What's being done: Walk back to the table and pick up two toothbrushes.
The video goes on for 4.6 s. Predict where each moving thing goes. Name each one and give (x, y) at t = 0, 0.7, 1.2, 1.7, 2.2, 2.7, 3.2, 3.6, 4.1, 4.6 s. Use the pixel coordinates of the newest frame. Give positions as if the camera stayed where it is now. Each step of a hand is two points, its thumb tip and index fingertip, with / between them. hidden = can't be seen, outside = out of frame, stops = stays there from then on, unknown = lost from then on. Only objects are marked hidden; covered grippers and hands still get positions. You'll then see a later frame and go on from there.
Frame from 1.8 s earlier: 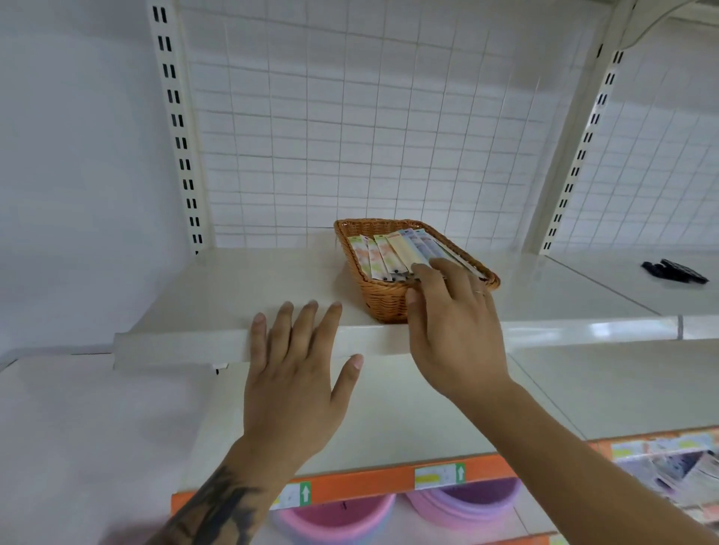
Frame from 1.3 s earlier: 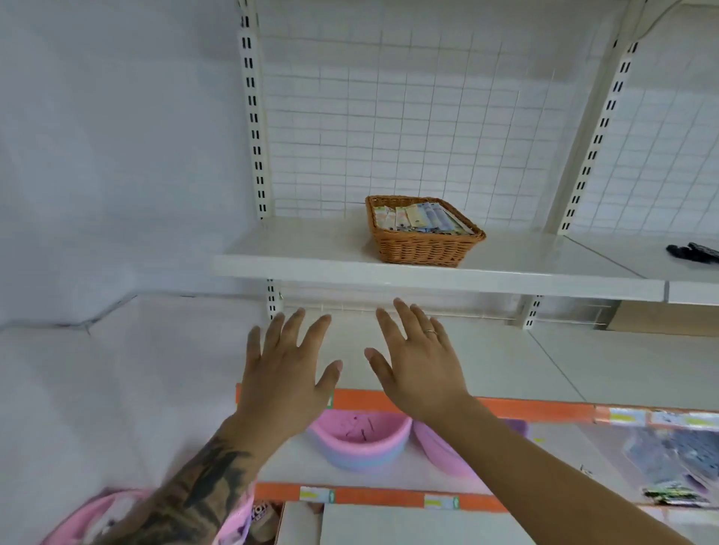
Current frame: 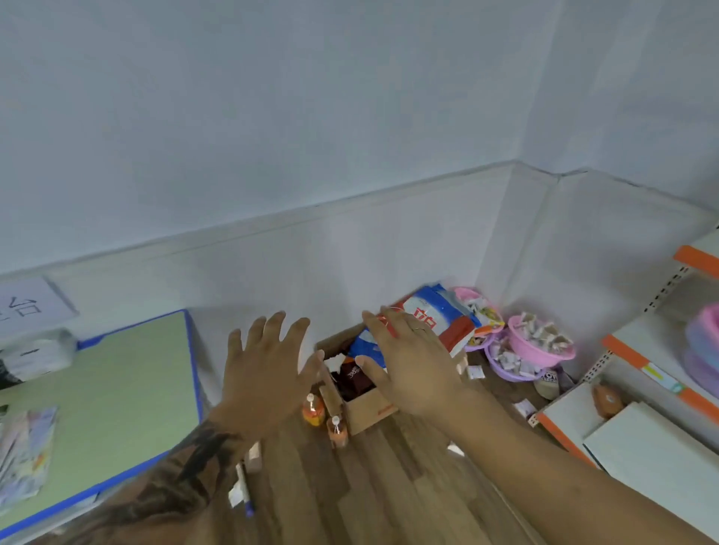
cream-yellow toothbrush pack with red logo: hidden hidden (13, 434) (13, 434) (6, 440) outside outside outside outside (123, 463)
lavender toothbrush pack: hidden hidden (36, 435) (36, 435) (36, 435) (36, 435) (29, 445) (15, 449) (25, 428) (189, 467)
left hand: (322, 350)/(306, 318) (154, 386)/(141, 367) (103, 387)/(88, 384) outside outside outside outside outside (5, 432)/(7, 439) (146, 458)/(152, 462)
right hand: (358, 351)/(365, 310) (181, 379)/(188, 347) (138, 377)/(144, 356) (52, 425)/(73, 423) (22, 457)/(31, 456) outside (10, 460)/(31, 458) (15, 456)/(12, 460) (12, 439)/(20, 437) (162, 475)/(181, 473)

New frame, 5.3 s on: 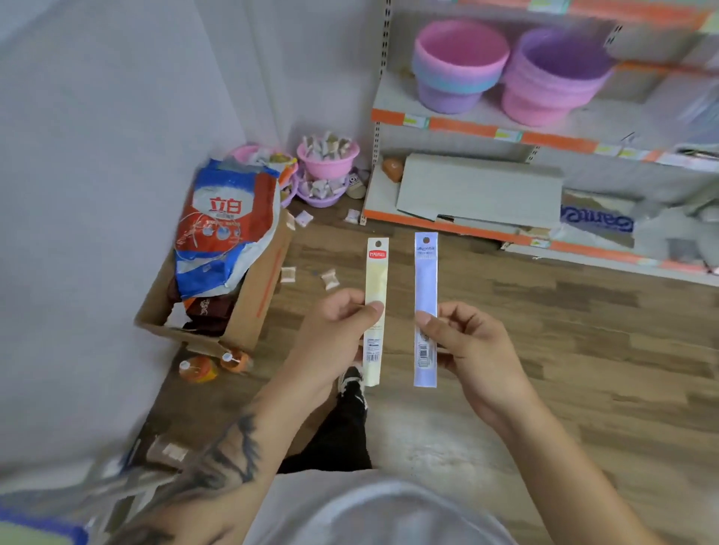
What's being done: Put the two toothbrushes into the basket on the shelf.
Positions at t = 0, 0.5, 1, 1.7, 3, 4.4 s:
cream-yellow toothbrush pack with red logo: (374, 311) (403, 109) outside outside outside outside
lavender toothbrush pack: (426, 309) (432, 126) outside outside hidden hidden
left hand: (377, 304)/(384, 307) (406, 123)/(411, 127) outside outside outside outside
right hand: (419, 318)/(421, 323) (433, 124)/(425, 129) outside outside outside outside

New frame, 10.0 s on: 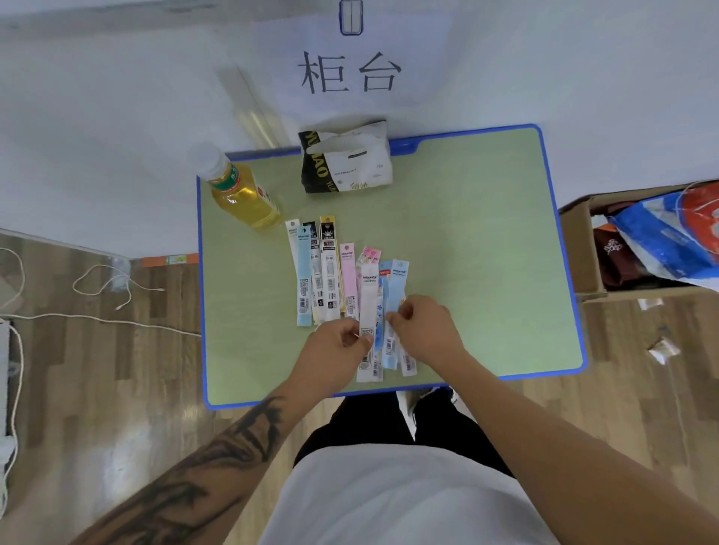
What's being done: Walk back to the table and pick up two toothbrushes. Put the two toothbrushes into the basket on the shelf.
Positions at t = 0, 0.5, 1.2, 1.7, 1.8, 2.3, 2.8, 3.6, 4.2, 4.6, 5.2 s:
white toothbrush pack: (367, 320) (571, 354) outside outside outside outside hidden hidden hidden hidden hidden
light blue toothbrush pack: (394, 314) (590, 373) outside outside outside outside hidden hidden hidden hidden hidden
left hand: (367, 335)/(352, 353) (566, 369)/(583, 382) outside outside outside outside unknown
right hand: (392, 311)/(403, 324) (607, 377)/(624, 379) outside outside outside outside unknown

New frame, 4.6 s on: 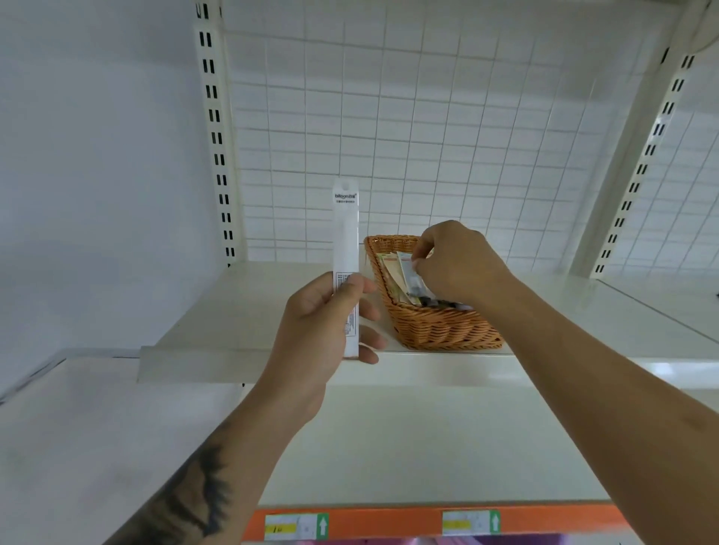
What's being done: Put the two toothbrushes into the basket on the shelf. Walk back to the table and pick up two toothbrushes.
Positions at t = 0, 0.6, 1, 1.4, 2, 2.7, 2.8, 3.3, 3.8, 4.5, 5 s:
white toothbrush pack: (346, 267) (400, 289) (404, 224) (427, 266) (420, 277) hidden hidden hidden hidden hidden hidden
left hand: (354, 278)/(373, 290) (383, 314)/(410, 334) (361, 290)/(380, 294) (345, 364)/(333, 346) (339, 374)/(332, 339) outside unknown
right hand: (427, 263)/(414, 262) (400, 333)/(401, 329) (447, 236)/(444, 213) (436, 248)/(433, 257) (451, 288)/(441, 276) outside outside unknown

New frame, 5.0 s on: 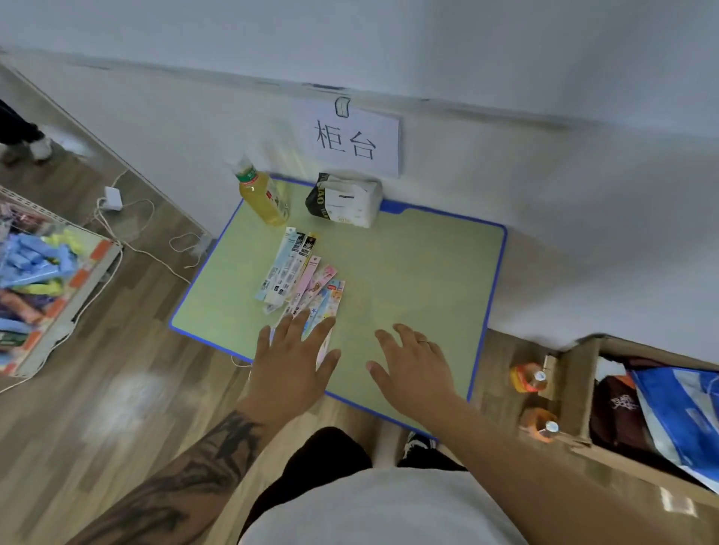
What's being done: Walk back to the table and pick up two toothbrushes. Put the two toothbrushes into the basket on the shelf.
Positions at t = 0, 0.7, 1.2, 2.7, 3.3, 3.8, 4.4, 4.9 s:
orange cartoon-print toothbrush pack: (333, 309) (333, 309) (346, 318) (287, 307) (419, 539) outside hidden hidden
pink toothbrush pack: hidden hidden hidden (346, 306) outside outside hidden hidden
left hand: (335, 350)/(327, 328) (301, 312)/(311, 292) (300, 318)/(316, 297) (291, 310)/(283, 316) (413, 544)/outside outside unknown
right hand: (371, 359)/(380, 330) (319, 329)/(340, 336) (349, 327)/(352, 336) (344, 310)/(347, 316) outside outside unknown

